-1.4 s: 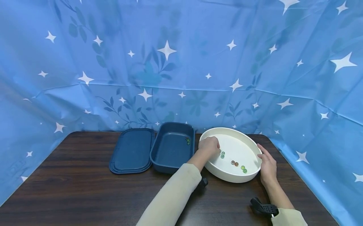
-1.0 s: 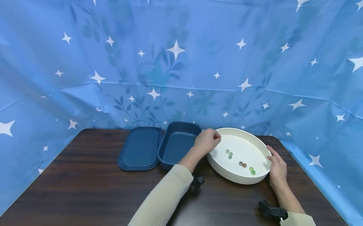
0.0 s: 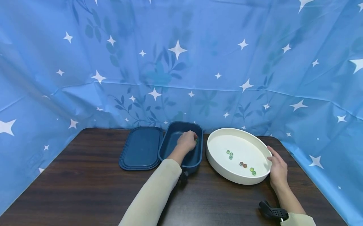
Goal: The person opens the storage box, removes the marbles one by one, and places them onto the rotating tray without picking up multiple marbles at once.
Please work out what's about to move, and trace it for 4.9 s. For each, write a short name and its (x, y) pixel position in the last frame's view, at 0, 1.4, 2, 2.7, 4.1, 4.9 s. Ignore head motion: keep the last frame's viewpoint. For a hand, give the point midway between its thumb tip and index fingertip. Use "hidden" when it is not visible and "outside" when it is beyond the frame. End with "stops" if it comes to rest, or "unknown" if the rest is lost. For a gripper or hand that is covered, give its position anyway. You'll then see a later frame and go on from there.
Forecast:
pale green glass marble: hidden (206, 134) (223, 144) hidden (226, 155) (226, 155)
left hand: (199, 140) (210, 134) (226, 144) (226, 151) (203, 134) (199, 143)

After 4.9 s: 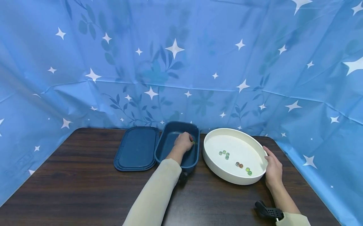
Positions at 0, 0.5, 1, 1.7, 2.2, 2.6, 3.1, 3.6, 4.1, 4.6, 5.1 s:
yellow-green glass marble: (193, 143) (197, 137) (200, 130) (223, 142) (223, 146) (223, 149) (223, 152) stops
left hand: (196, 143) (195, 138) (203, 130) (226, 142) (225, 150) (225, 151) (216, 135) (196, 131) (192, 137) (197, 143) (195, 146)

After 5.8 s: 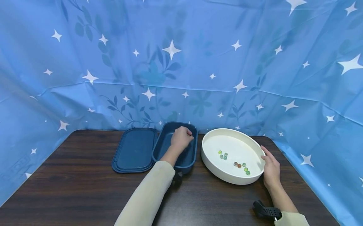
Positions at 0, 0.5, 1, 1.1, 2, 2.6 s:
orange glass marble: (192, 137) (203, 136) (215, 142) (217, 144) (220, 151) (220, 152)
left hand: (196, 136) (205, 135) (219, 143) (221, 146) (222, 153) (222, 152)

